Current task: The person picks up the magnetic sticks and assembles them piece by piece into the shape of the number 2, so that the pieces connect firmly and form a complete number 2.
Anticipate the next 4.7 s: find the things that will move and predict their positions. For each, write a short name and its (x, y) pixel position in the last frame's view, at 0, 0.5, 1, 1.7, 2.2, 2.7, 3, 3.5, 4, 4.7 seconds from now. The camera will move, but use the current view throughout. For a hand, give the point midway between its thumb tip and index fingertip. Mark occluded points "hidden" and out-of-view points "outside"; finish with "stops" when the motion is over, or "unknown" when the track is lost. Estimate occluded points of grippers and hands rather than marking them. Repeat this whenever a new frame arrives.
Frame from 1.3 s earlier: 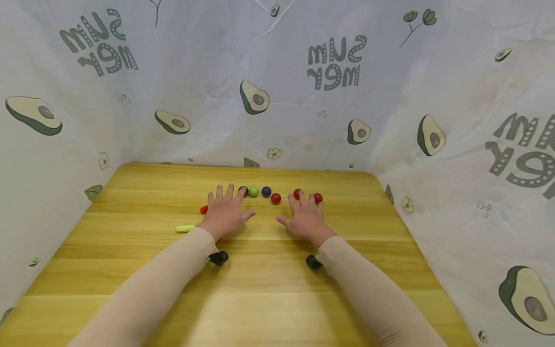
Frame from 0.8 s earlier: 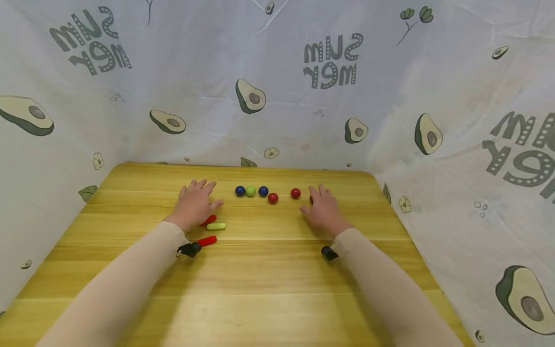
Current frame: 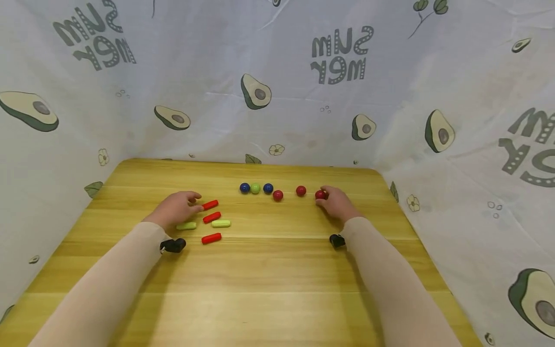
red magnetic ball: (320, 195) (320, 197) (318, 198) (315, 204) (308, 206) (302, 207) (299, 207) (295, 208) stops
red magnetic stick: (210, 205) (211, 205) (210, 203) (223, 201) (240, 204) (254, 206) (262, 206) (272, 208) (277, 208) (280, 209)
left hand: (211, 204) (217, 208) (217, 207) (232, 205) (249, 206) (264, 208) (271, 208) (280, 210) (287, 210) (289, 210)
right hand: (330, 194) (329, 198) (328, 200) (322, 206) (315, 208) (311, 208) (307, 208) (303, 210) stops

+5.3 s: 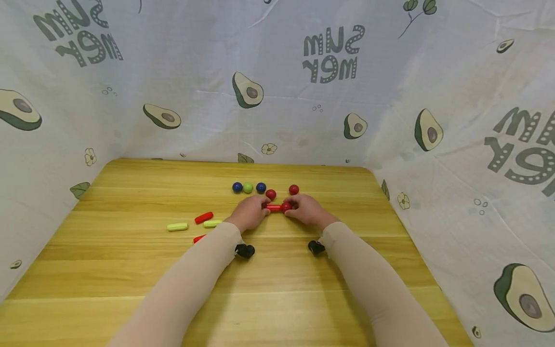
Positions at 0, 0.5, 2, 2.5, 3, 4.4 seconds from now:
red magnetic ball: (286, 207) (285, 207) (286, 207) (286, 207) (283, 208) (273, 207)
red magnetic stick: (273, 207) (272, 208) (272, 208) (272, 208) (270, 208) (259, 209)
blue magnetic ball: (238, 187) (238, 187) (234, 190) (228, 197) (232, 202) (241, 207)
left hand: (280, 207) (259, 198) (244, 190) (241, 197) (243, 202) (253, 207)
right hand: (294, 209) (294, 209) (293, 210) (293, 210) (291, 211) (280, 212)

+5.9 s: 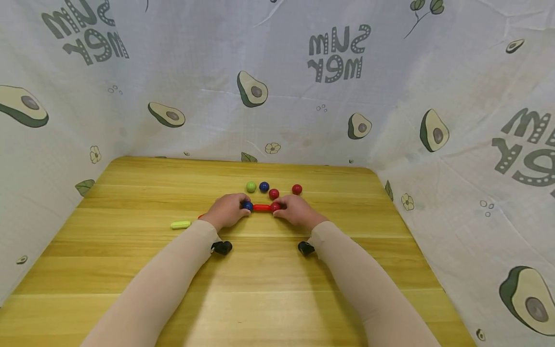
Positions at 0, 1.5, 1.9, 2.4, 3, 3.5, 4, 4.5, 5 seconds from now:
yellow-green magnetic stick: (180, 225) (180, 225) (182, 223) (187, 215) (235, 216) (265, 218) (274, 220) stops
left hand: (260, 208) (207, 215) (192, 227) (197, 219) (244, 219) (276, 223) (286, 225) stops

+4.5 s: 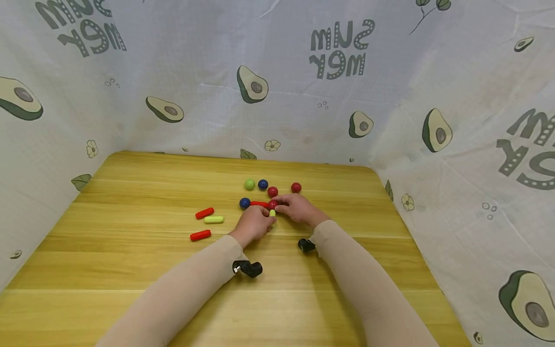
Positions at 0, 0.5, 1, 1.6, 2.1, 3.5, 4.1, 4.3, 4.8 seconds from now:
left hand: (284, 221) (284, 220) (284, 221) (285, 221) (284, 220) (215, 210) (221, 196) (226, 192) (245, 184)

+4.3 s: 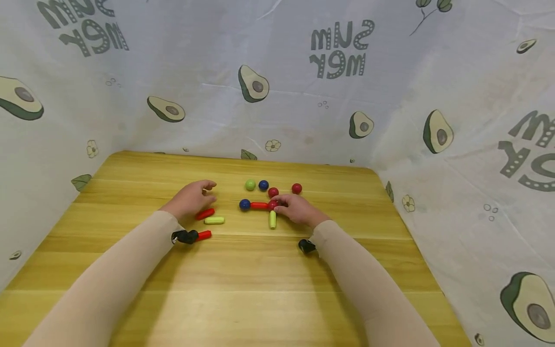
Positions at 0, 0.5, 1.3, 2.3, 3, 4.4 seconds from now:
green magnetic ball: (250, 185) (250, 185) (251, 184) (246, 183) (257, 231) (272, 231)
left hand: (226, 192) (245, 184) (260, 184) (256, 184) (269, 232) (282, 234)

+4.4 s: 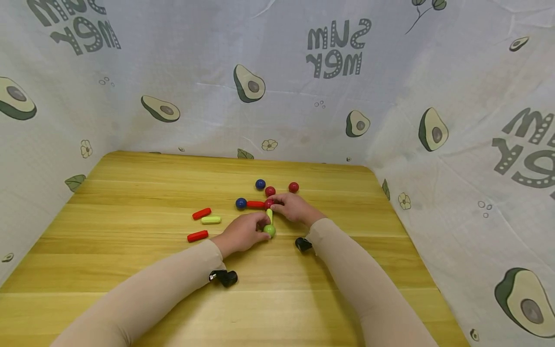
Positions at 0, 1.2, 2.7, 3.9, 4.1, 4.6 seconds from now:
red magnetic stick: (202, 213) (202, 213) (201, 212) (202, 208) (211, 212) (231, 222)
left hand: (280, 233) (210, 212) (208, 217) (208, 211) (216, 216) (237, 224)
right hand: (278, 204) (278, 204) (278, 205) (278, 230) stops

